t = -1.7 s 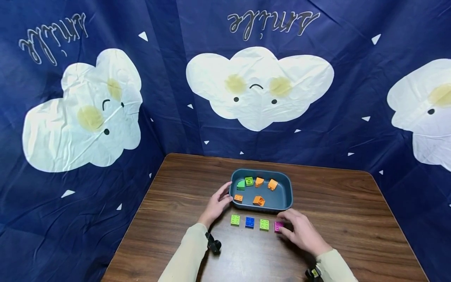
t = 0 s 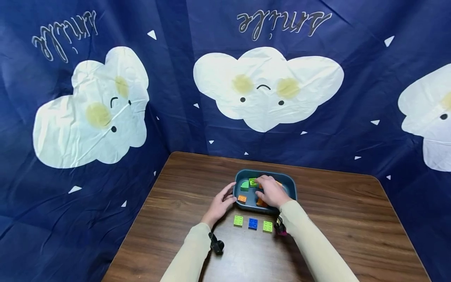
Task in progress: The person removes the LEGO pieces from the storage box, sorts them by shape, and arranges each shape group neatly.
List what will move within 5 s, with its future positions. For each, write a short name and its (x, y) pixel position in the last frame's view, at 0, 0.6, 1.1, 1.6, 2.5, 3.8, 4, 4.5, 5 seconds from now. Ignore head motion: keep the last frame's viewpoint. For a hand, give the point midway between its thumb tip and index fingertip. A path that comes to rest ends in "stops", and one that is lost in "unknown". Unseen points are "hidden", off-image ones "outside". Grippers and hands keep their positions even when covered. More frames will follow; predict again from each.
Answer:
lime green square brick: (253, 183) (251, 183) (251, 185) (253, 190) (259, 190) (270, 188) (274, 191) (283, 201) (292, 213)
right hand: (249, 188) (247, 189) (248, 193) (248, 194) (249, 192) (261, 190) (265, 191) (274, 202) (283, 214)

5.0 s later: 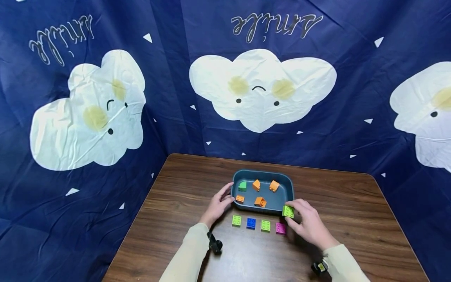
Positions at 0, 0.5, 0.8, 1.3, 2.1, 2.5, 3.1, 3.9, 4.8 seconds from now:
lime green square brick: (288, 211) (298, 224) (297, 228) (295, 229) stops
right hand: (280, 213) (289, 224) (289, 229) (287, 231) (287, 232) (287, 232) (289, 230) (287, 210) (259, 198)

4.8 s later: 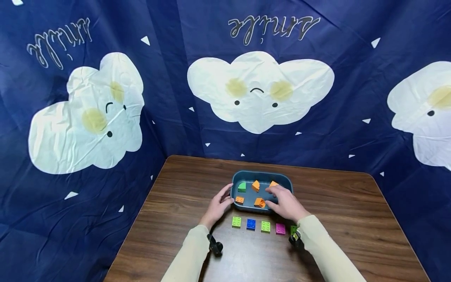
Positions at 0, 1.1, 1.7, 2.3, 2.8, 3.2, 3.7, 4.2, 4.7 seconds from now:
orange brick: (260, 202) (259, 203) (258, 204) (260, 202) (261, 199) (263, 197) (258, 206) (248, 224) (235, 237)
right hand: (259, 198) (251, 203) (253, 207) (254, 203) (255, 202) (256, 200) (251, 209) (240, 226) (227, 240)

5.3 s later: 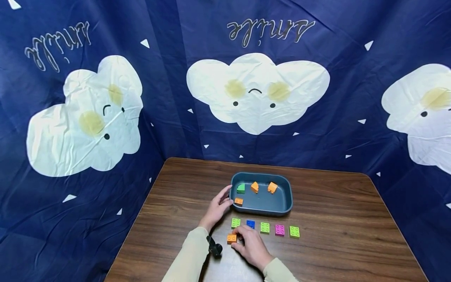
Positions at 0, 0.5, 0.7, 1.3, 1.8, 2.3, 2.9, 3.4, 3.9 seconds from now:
right hand: (225, 241) (226, 241) (227, 241) (227, 241) (232, 236) (249, 209) (267, 191) stops

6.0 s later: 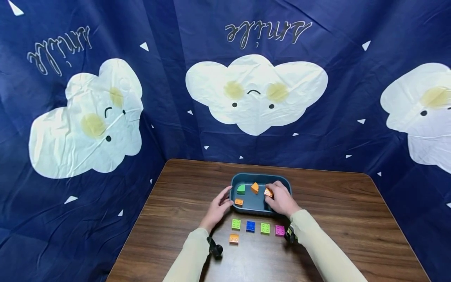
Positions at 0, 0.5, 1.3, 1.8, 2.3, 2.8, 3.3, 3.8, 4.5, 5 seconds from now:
orange brick: (268, 193) (268, 194) (264, 207) (256, 224) (250, 235) (249, 239) stops
right hand: (260, 192) (259, 195) (255, 210) (247, 227) (242, 237) (241, 241) stops

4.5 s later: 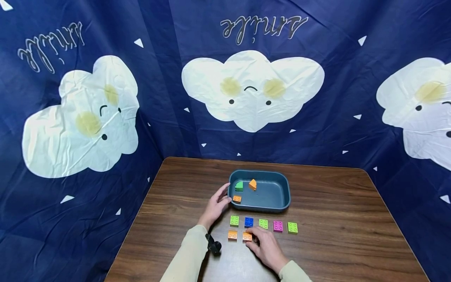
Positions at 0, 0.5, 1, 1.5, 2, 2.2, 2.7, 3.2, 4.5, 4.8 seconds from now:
right hand: (239, 239) (241, 240) (248, 229) (254, 206) (252, 194) (248, 192) (240, 193) (234, 198) stops

